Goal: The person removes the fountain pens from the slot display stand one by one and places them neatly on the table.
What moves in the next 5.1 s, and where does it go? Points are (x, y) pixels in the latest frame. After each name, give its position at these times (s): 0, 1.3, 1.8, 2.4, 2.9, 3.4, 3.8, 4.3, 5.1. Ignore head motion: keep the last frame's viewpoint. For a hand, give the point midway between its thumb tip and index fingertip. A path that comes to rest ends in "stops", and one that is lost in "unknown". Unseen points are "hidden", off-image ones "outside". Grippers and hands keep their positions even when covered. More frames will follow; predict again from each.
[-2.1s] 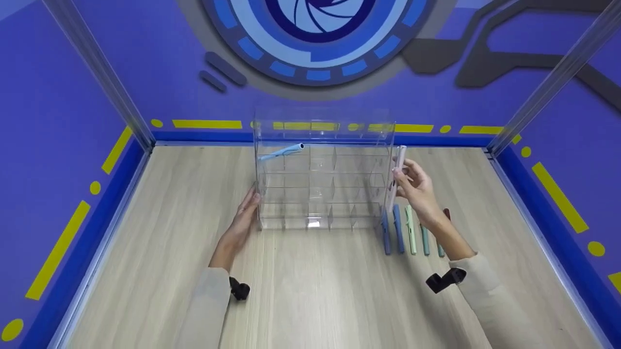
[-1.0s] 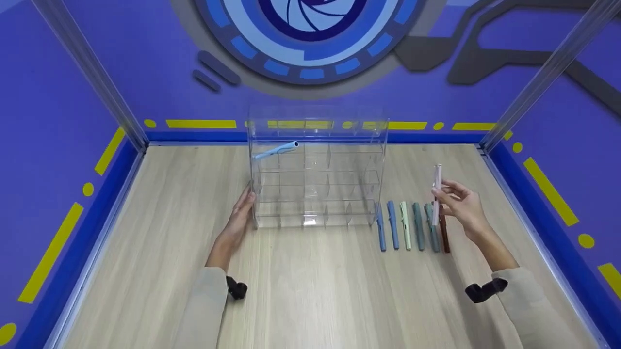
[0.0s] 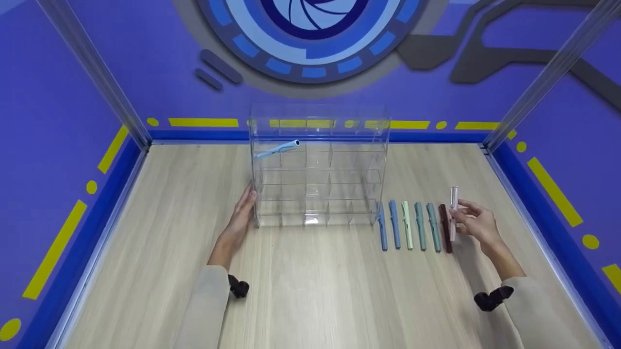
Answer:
pale pink fountain pen: (454, 213) (459, 229) stops
right hand: (455, 210) (459, 226) (458, 226) (460, 225) (449, 208) (420, 195) (400, 192) (377, 186) (333, 173)

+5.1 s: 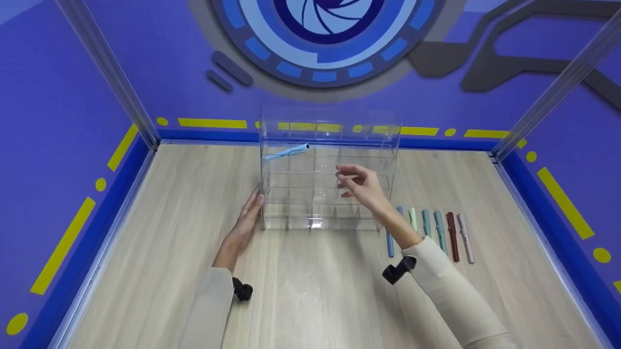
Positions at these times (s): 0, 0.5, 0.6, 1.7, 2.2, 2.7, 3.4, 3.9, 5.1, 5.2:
light blue fountain pen: (287, 152) (287, 152) (287, 152) (292, 152) (307, 148) (325, 153) (350, 166) (362, 174) (402, 196) (408, 199)
right hand: (342, 177) (319, 160) (316, 158) (303, 152) (316, 150) (336, 153) (362, 159) (374, 163) (407, 190) (413, 191)

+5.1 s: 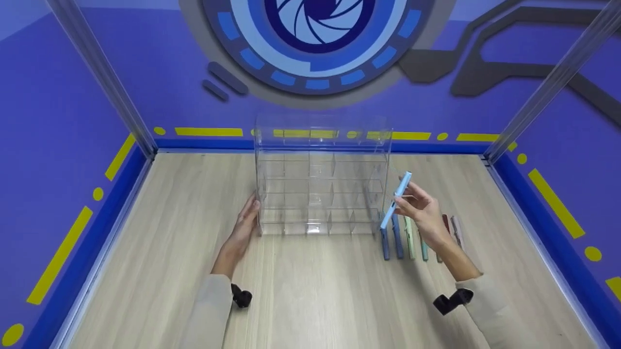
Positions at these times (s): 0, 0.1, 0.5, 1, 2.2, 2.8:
light blue fountain pen: (396, 200) (401, 202) (423, 205) (443, 212) (472, 231) (473, 240)
right hand: (400, 193) (406, 194) (429, 198) (447, 204) (476, 224) (475, 237)

